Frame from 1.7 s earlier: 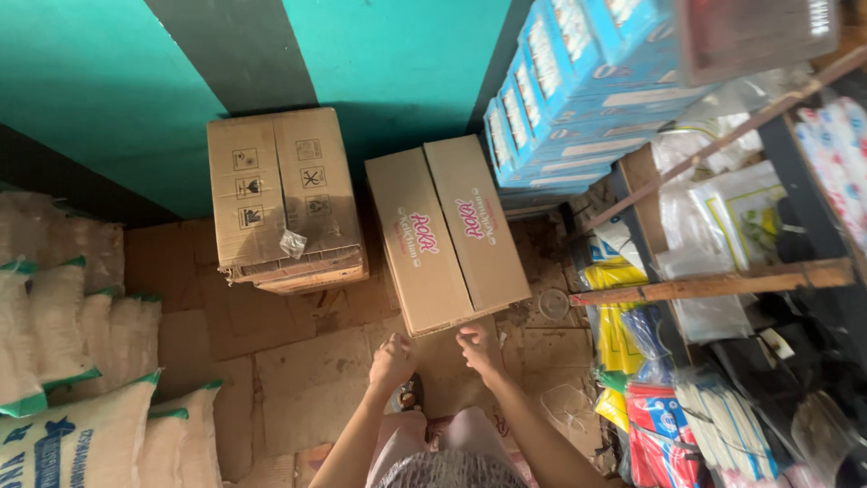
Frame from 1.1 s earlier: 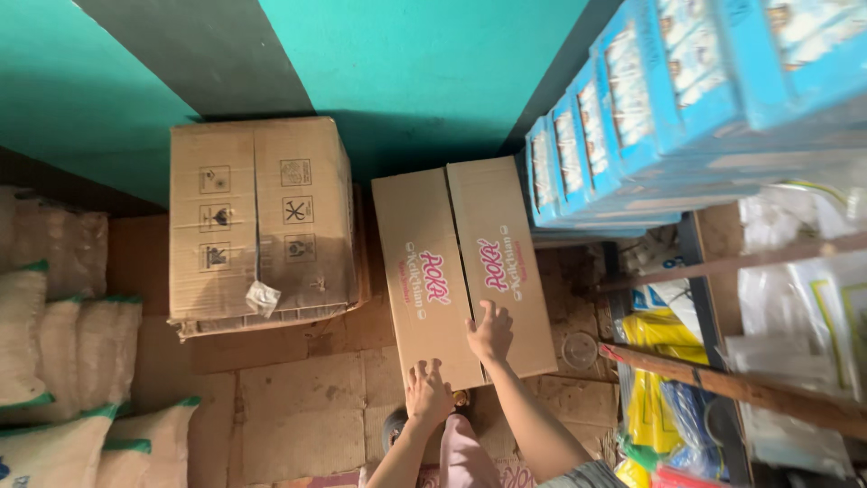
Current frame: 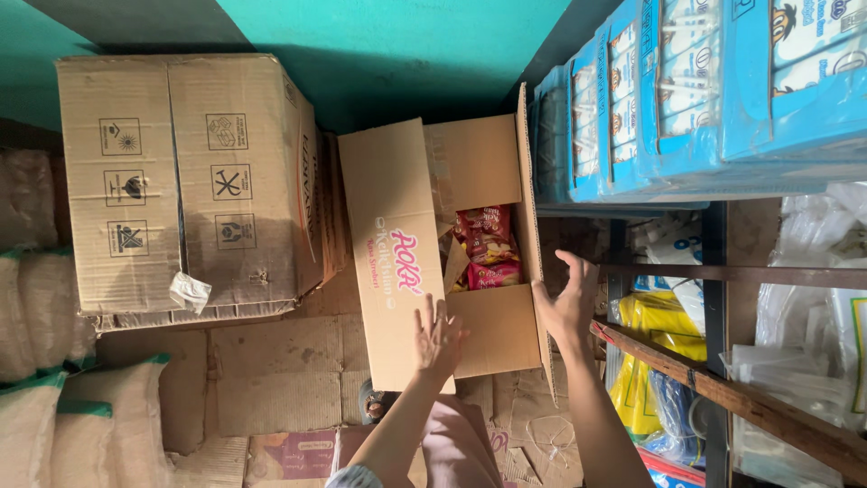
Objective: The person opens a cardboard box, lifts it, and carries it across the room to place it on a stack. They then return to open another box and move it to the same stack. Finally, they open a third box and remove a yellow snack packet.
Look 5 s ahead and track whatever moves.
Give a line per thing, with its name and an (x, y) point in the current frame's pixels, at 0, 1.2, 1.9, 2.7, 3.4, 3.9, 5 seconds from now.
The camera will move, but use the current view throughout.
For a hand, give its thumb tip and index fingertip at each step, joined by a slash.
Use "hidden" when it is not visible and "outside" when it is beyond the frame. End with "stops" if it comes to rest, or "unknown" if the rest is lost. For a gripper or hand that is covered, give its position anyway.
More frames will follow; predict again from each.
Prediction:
Aoka cardboard box of red snack packets: (447, 251) (438, 270) (413, 369) outside outside outside outside
left hand: (469, 326)/(459, 312) (366, 310)/(358, 335) (327, 361)/(303, 376) (335, 468)/(305, 460) outside outside outside
right hand: (539, 281)/(560, 254) (524, 269)/(538, 279) (512, 340)/(531, 356) (593, 465)/(613, 457) outside outside outside

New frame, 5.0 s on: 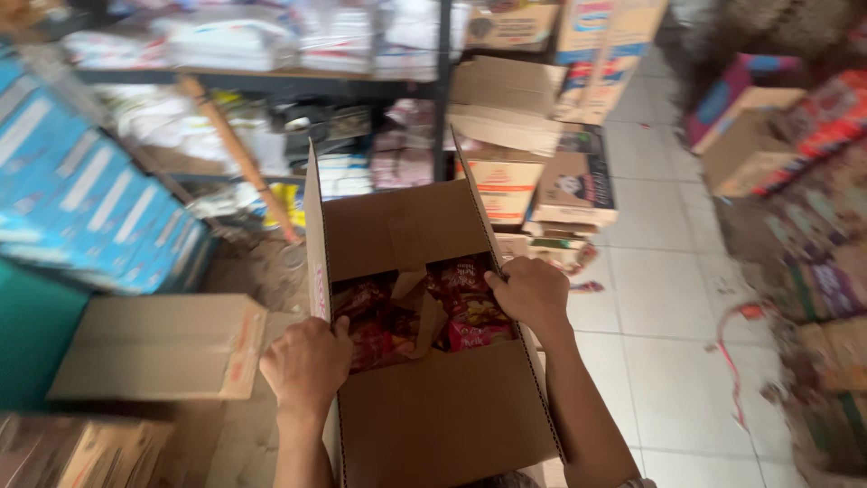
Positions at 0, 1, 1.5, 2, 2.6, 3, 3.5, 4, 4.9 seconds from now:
Aoka cardboard box of red snack packets: (423, 320) (714, 304) (804, 294) (838, 226) (838, 166) outside outside (845, 28) outside
left hand: (343, 321)/(320, 343) (647, 280)/(612, 295) (732, 261)/(694, 270) (775, 191)/(742, 197) (784, 136)/(752, 144) (833, 93)/(802, 108) (839, 65)/(813, 82) (804, 14)/(781, 28) outside
right hand: (486, 275)/(506, 283) (798, 305)/(812, 317) outside outside outside outside outside outside outside

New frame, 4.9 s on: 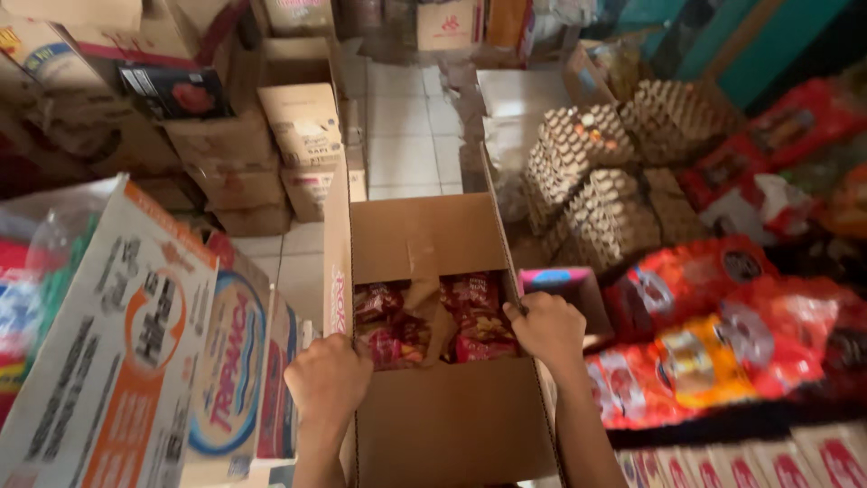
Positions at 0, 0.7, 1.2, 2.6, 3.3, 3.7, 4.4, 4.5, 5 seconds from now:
Aoka cardboard box of red snack packets: (433, 327) (454, 207) (453, 158) (434, 47) (424, 14) outside outside outside outside
left hand: (359, 341)/(340, 359) (398, 222)/(382, 242) (400, 164)/(390, 177) (399, 51)/(394, 65) (389, 24)/(384, 33) (379, 1)/(373, 10) outside outside outside
right hand: (506, 306)/(521, 312) (510, 189)/(529, 201) (505, 149)/(519, 155) (472, 37)/(482, 45) (459, 7)/(469, 16) outside/(457, 3) outside outside outside

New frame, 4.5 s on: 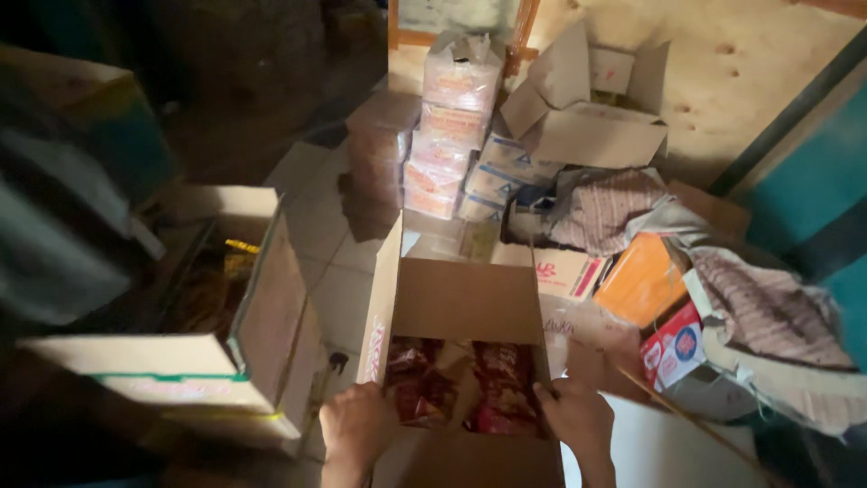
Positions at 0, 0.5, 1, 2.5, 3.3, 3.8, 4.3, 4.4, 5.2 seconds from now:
Aoka cardboard box of red snack packets: (461, 381) (476, 337) (440, 271) (375, 151) (364, 112) (387, 114) (388, 120) (385, 120) (374, 112)
left hand: (393, 390)/(372, 405) (417, 338)/(398, 352) (381, 258)/(369, 271) (336, 132)/(322, 154) (323, 73)/(312, 86) (356, 83)/(348, 94) (370, 107)/(364, 113) (371, 109)/(366, 115) (353, 114)/(355, 119)
right hand: (537, 385)/(553, 399) (540, 330)/(559, 339) (493, 253)/(506, 261) (412, 117)/(422, 123) (403, 82)/(411, 91) (414, 85)/(419, 95) (397, 81)/(401, 88) (390, 85)/(397, 89) (378, 120)/(382, 112)

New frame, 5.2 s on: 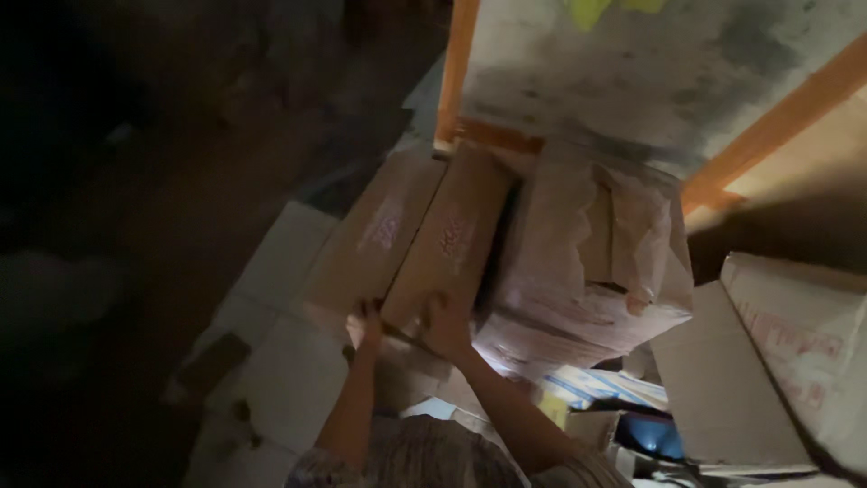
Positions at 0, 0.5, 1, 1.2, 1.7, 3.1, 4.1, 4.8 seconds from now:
left hand: (374, 294)/(377, 296) (384, 397)/(386, 392) outside outside outside unknown
right hand: (420, 318)/(429, 293) (408, 407)/(408, 376) outside outside outside outside unknown

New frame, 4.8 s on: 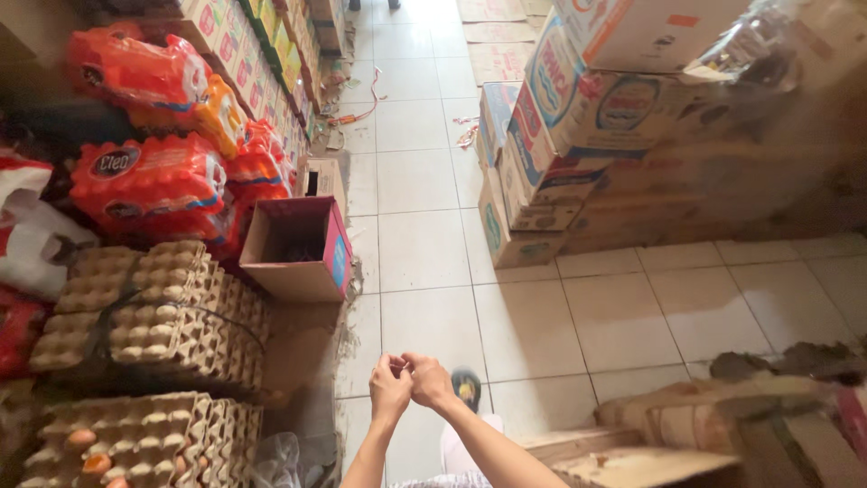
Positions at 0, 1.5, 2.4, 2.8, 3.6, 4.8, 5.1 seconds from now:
left hand: (406, 365)/(401, 360) (399, 120)/(393, 121) (425, 71)/(420, 73) (453, 67)/(450, 68) (460, 24)/(462, 26) outside outside
right hand: (401, 371)/(400, 363) (401, 124)/(395, 120) (426, 71)/(426, 68) (460, 63)/(463, 62) (485, 24)/(489, 24) outside outside

